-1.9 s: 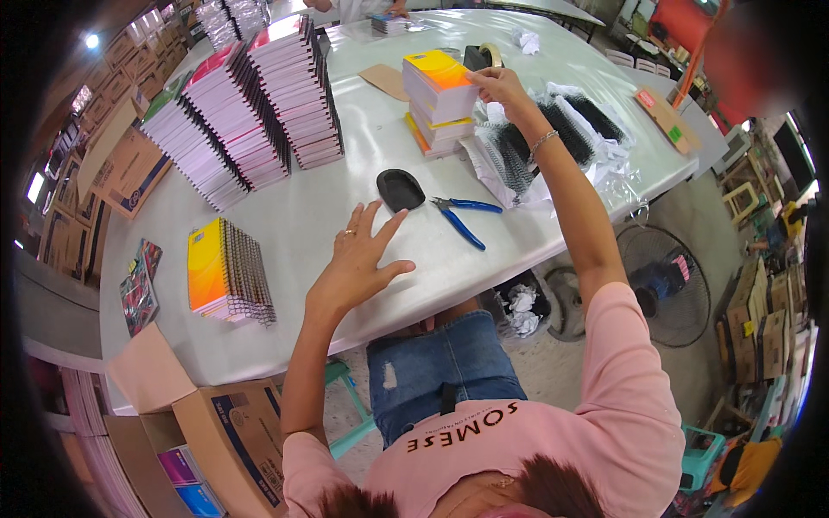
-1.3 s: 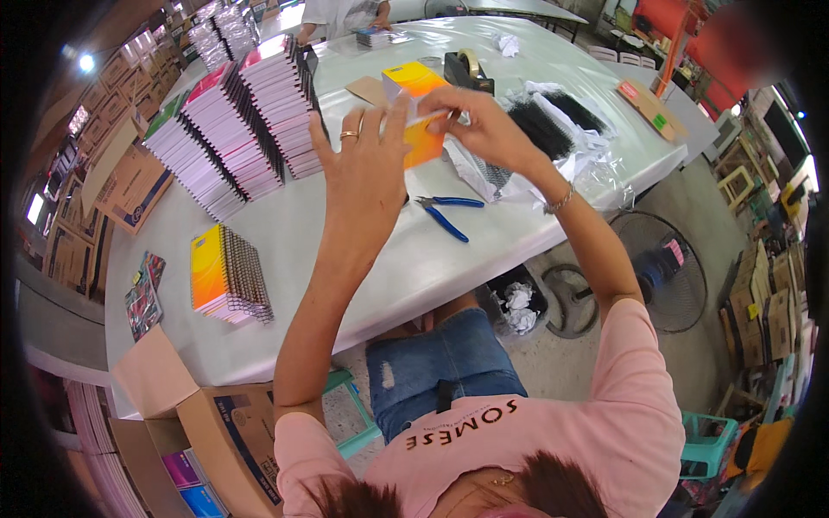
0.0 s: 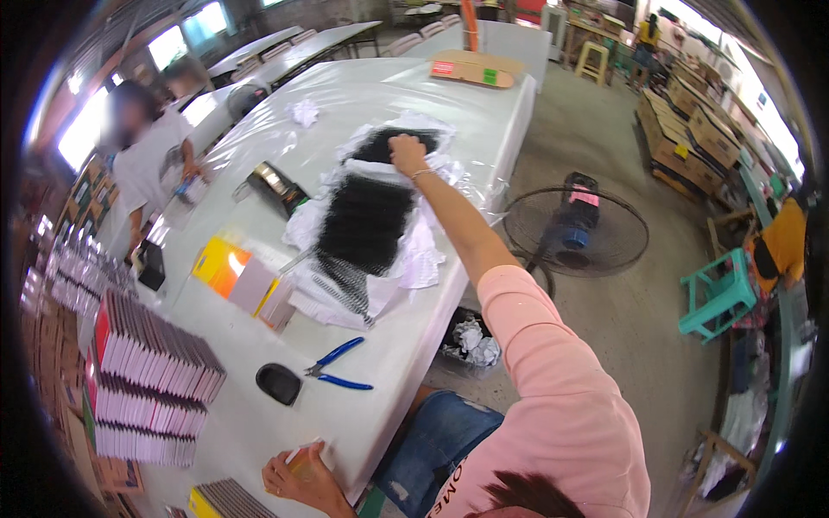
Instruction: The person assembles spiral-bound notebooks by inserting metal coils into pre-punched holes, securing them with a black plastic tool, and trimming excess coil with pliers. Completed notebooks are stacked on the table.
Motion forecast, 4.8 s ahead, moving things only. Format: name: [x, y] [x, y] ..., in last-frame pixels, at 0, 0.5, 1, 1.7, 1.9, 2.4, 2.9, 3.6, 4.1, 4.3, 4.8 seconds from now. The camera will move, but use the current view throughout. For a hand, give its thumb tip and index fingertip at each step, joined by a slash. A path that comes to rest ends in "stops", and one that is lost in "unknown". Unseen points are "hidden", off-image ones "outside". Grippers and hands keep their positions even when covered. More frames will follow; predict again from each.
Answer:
black spiral coil: hidden hidden [304, 172] [314, 400] [316, 401] [320, 400] [318, 397] [312, 398] [304, 401] [303, 398] [305, 407]
left hand: [311, 444]/[289, 455] [312, 437]/[291, 459] [314, 436]/[296, 448] [316, 426]/[297, 436] [316, 425]/[300, 433] [317, 425]/[299, 431] [316, 424]/[295, 426] [302, 427]/[286, 424] [301, 430]/[280, 429] [302, 431]/[281, 428] [304, 443]/[271, 448]
right hand: [390, 155]/[392, 148] [391, 138]/[388, 126] [328, 184]/[317, 176] [314, 415]/[300, 407] [318, 417]/[303, 413] [315, 420]/[304, 416] [309, 421]/[301, 417] [302, 421]/[290, 417] [293, 430]/[286, 422] [294, 428]/[287, 423] [303, 433]/[290, 432]

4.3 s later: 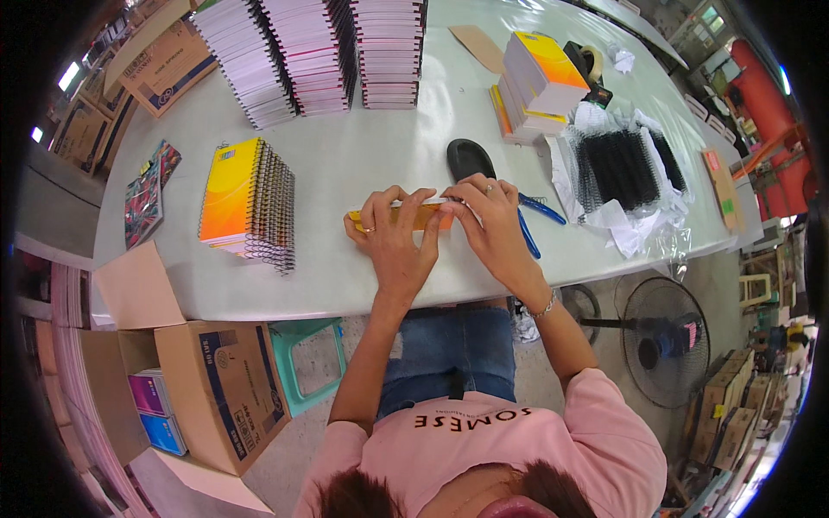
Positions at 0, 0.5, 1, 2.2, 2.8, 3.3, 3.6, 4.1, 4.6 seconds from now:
yellow-orange notebook: [402, 218] [403, 225] [396, 227] [394, 234] [395, 228] [394, 220] [396, 216] stops
black spiral coil: [500, 201] [488, 207] [484, 205] [483, 203] [482, 195] stops
left hand: [436, 217]/[429, 195] [427, 226]/[406, 196] [418, 228]/[380, 212] [416, 242]/[383, 225] [417, 234]/[387, 217] [415, 222]/[386, 208] [417, 215]/[387, 204] stops
right hand: [452, 208]/[451, 198] [448, 220]/[443, 206] [446, 218]/[441, 204] [443, 234]/[438, 211] [438, 224]/[437, 199] [434, 215]/[431, 198] [433, 210]/[431, 197] [434, 207]/[431, 198] [439, 204]/[430, 186]

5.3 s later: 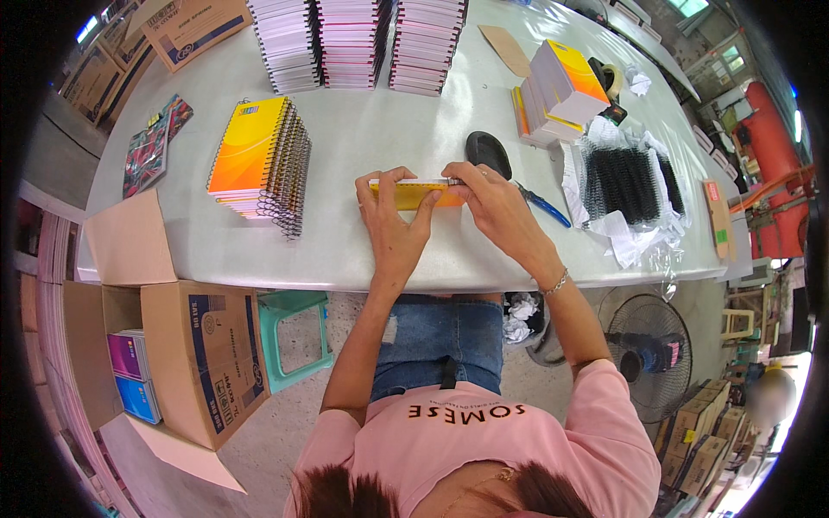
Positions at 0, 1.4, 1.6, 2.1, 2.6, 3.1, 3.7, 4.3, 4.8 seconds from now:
yellow-orange notebook: [417, 196] [423, 197] [429, 204] [420, 206] [430, 212] [433, 216] [431, 223] [434, 227] [440, 218]
black spiral coil: [492, 185] [498, 206] [498, 220] [485, 232] [488, 236] [488, 239] [472, 239] [455, 228] [451, 206]
black plastic tool: [488, 154] [485, 158] [485, 157] [478, 203] [480, 199] [494, 209] [464, 205] [461, 191] [480, 152]
left hand: [430, 194]/[405, 177] [432, 200]/[408, 175] [437, 209]/[406, 162] [440, 221]/[388, 156] [443, 222]/[402, 163] [437, 224]/[409, 184] [434, 228]/[409, 188] [433, 227]/[417, 179] [432, 210]/[413, 181]
right hand: [459, 193]/[450, 172] [484, 171]/[480, 144] [485, 186]/[483, 155] [479, 225]/[471, 207] [474, 236]/[477, 197] [503, 225]/[490, 212] [472, 234]/[469, 217] [470, 215]/[469, 206] [474, 180]/[487, 146]

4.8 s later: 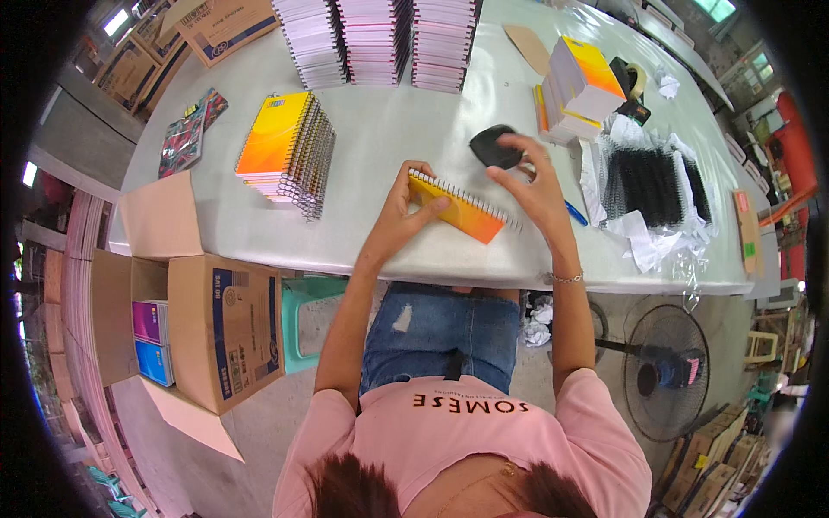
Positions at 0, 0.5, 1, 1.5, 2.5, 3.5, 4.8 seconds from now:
yellow-orange notebook: [456, 210] [457, 194] [460, 196] [461, 194] [271, 128] [278, 128] [278, 128]
black spiral coil: [466, 198] [458, 179] [462, 184] [459, 183] [243, 121] [256, 122] [256, 122]
black plastic tool: [496, 146] [521, 162] stops
blue-handled pliers: [571, 211] [561, 198] [443, 236] [440, 264] [565, 213] stops
yellow-orange notebook: [593, 67] [593, 67] [593, 67] [593, 67] [593, 67] [589, 66] [545, 153]
left hand: [446, 201]/[431, 173] [433, 189]/[431, 183] [428, 201]/[436, 183] [419, 210]/[435, 183] [233, 146]/[225, 146] [253, 162]/[244, 150] [521, 138]/[544, 120]
right hand: [489, 174]/[503, 141] [547, 209]/[561, 184] [437, 255]/[443, 215] [433, 258]/[433, 227] [519, 168]/[524, 157] [612, 77]/[617, 86] [568, 158]/[567, 133]

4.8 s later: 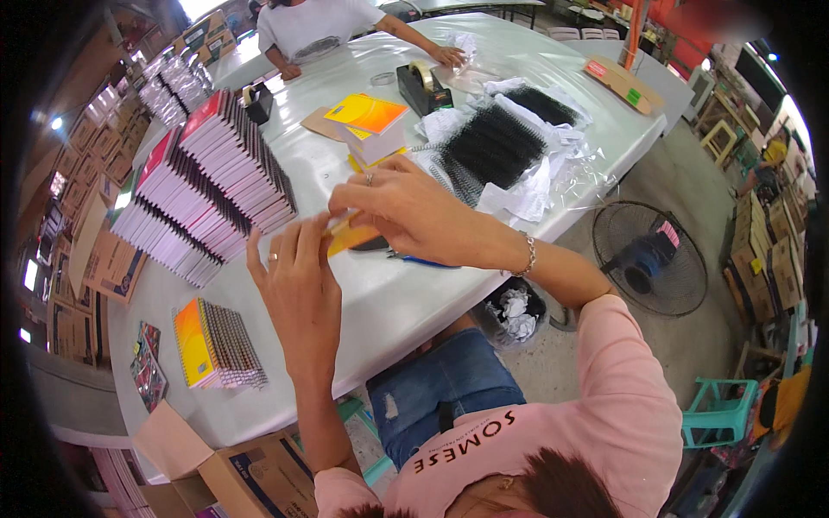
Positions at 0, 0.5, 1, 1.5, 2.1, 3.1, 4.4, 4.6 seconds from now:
yellow-orange notebook: [347, 234] [327, 322] [329, 326] [321, 323] [316, 325] stops
left hand: [319, 243]/[323, 216] [311, 332]/[314, 316] [357, 322]/[325, 319] [360, 304]/[330, 308] [361, 301]/[340, 302] [357, 304]/[338, 300] [344, 310]/[330, 293] [342, 310]/[331, 293]
right hand: [364, 222]/[344, 209] [532, 102]/[535, 97] [531, 99]/[533, 96] [415, 201]/[402, 194] [377, 285]/[364, 276] [359, 293]/[358, 287] [344, 304]/[340, 292] [344, 303]/[338, 289]

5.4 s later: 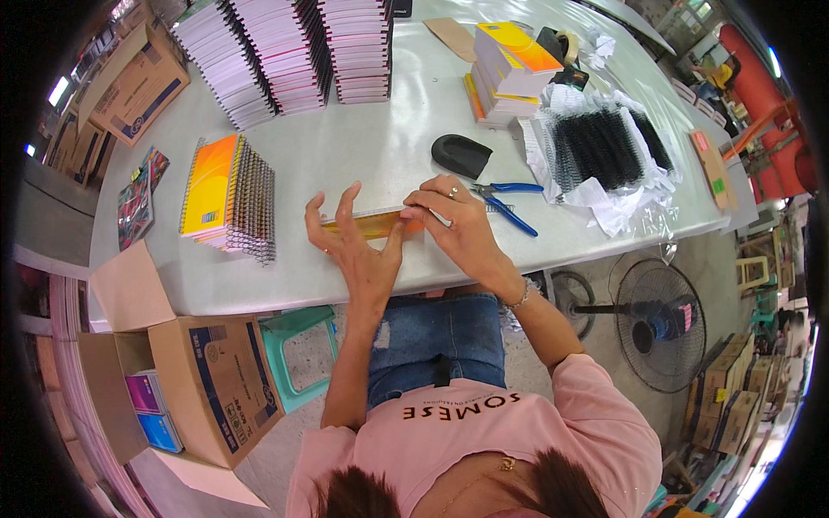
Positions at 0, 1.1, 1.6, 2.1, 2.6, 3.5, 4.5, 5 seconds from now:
black plastic tool: [461, 155] [438, 175] [442, 204] [441, 190] [448, 218] [411, 203] [428, 165] [428, 165]
blue-handled pliers: [503, 201] [503, 201] [503, 201] [503, 201] [503, 201] [503, 201] [495, 196] [514, 182]
yellow-orange notebook: [373, 225] [372, 222] [382, 219] [390, 221] [381, 221] [388, 219] [405, 211] [408, 214]
black spiral coil: [449, 203] [463, 240] [466, 232] [462, 238] [453, 241] [431, 229] [420, 197] [420, 199]
left hand: [396, 219]/[355, 186] [398, 228]/[353, 198] [407, 231]/[360, 196] [409, 232]/[362, 195] [407, 233]/[352, 185] [414, 237]/[363, 183] [377, 211]/[364, 192] [373, 218]/[368, 210]
right hand: [411, 216]/[411, 203] [442, 210]/[436, 178] [444, 230]/[437, 206] [447, 231]/[438, 193] [480, 241]/[451, 224] [441, 239]/[424, 219] [493, 219]/[506, 179] [505, 207]/[517, 170]

